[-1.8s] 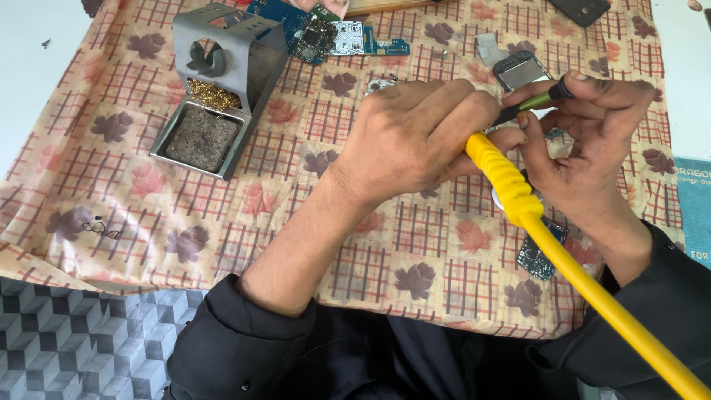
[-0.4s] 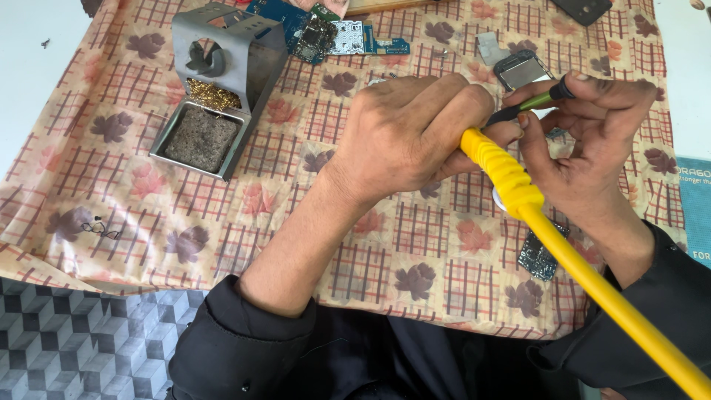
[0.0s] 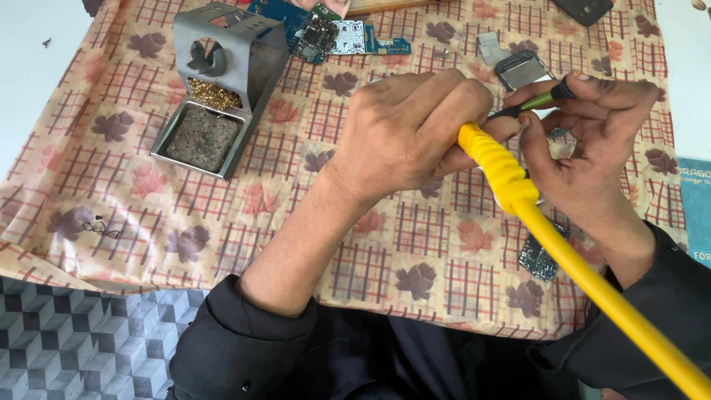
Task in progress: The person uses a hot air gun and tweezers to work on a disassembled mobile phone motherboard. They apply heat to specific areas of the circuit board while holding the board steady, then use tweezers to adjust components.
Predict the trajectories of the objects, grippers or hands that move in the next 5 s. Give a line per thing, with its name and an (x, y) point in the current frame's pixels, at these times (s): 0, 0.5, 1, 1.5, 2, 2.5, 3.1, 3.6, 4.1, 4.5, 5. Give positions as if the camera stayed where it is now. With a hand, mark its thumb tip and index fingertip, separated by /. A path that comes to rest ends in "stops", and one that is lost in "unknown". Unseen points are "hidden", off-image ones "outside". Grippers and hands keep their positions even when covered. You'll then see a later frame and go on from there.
left hand: (506, 138)/(470, 107) (502, 153)/(480, 107) (505, 159)/(479, 113) (502, 162)/(480, 114) (504, 160)/(478, 114) (505, 160)/(476, 116) (510, 152)/(477, 119) (508, 149)/(474, 116) (504, 156)/(478, 115) (503, 158)/(479, 113) (500, 159)/(481, 108)

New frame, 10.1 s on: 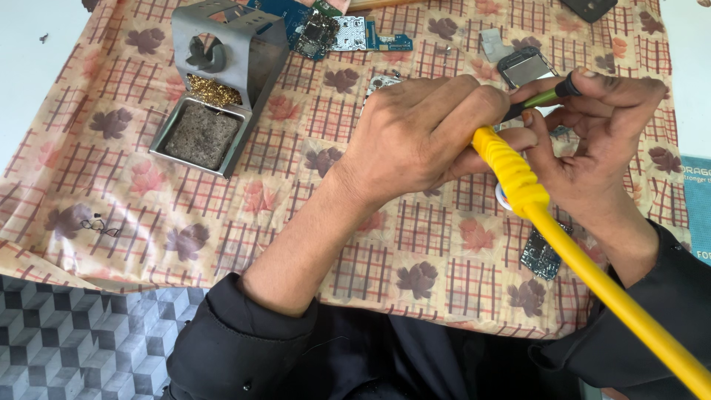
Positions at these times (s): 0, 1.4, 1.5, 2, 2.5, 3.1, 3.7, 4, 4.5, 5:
left hand: (511, 159)/(489, 111) (514, 160)/(482, 122) (513, 159)/(480, 121) (516, 166)/(480, 123) (517, 158)/(483, 119) (516, 161)/(489, 113) (516, 163)/(493, 111) (517, 161)/(488, 114) stops

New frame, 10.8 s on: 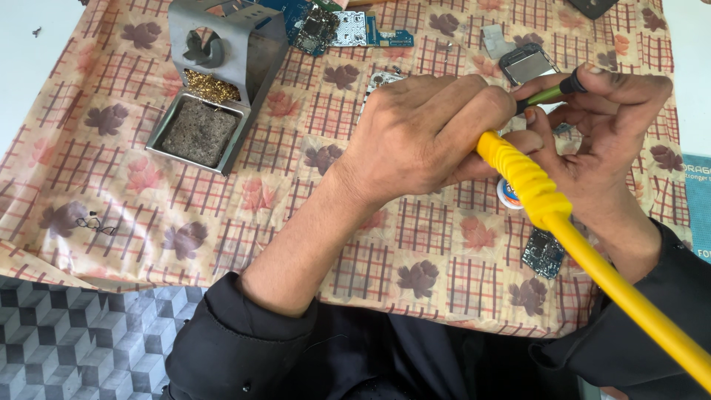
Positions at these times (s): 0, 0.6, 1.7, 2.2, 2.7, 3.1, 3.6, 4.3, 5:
yellow soldering iron: (505, 157) (510, 160) (515, 159) (516, 157) (519, 159) (521, 164) (523, 157) (513, 160) (519, 161)
left hand: (521, 163)/(491, 117) (517, 173)/(497, 113) (525, 163)/(505, 107) (527, 165)/(515, 102) (528, 164)/(511, 111) (531, 162)/(506, 114) (531, 157)/(502, 102) (511, 114)/(491, 94) (518, 148)/(484, 111)

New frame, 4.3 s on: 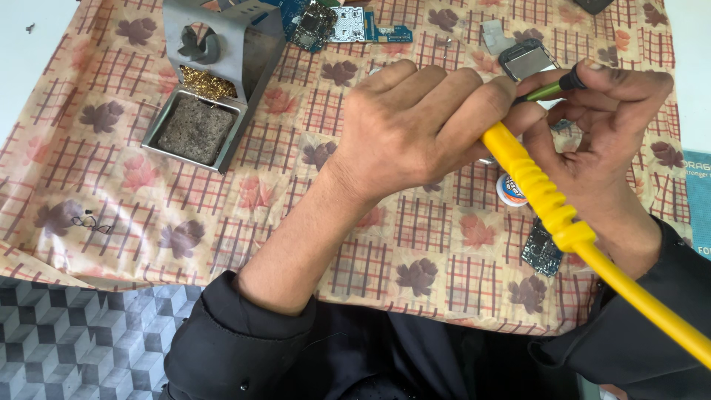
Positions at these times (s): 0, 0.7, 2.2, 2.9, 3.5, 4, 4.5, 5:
left hand: (510, 110)/(489, 89) (517, 144)/(483, 107) (533, 145)/(479, 111) (530, 139)/(478, 113) (530, 136)/(485, 108) (529, 155)/(489, 102) (530, 148)/(487, 111) (535, 150)/(480, 113)

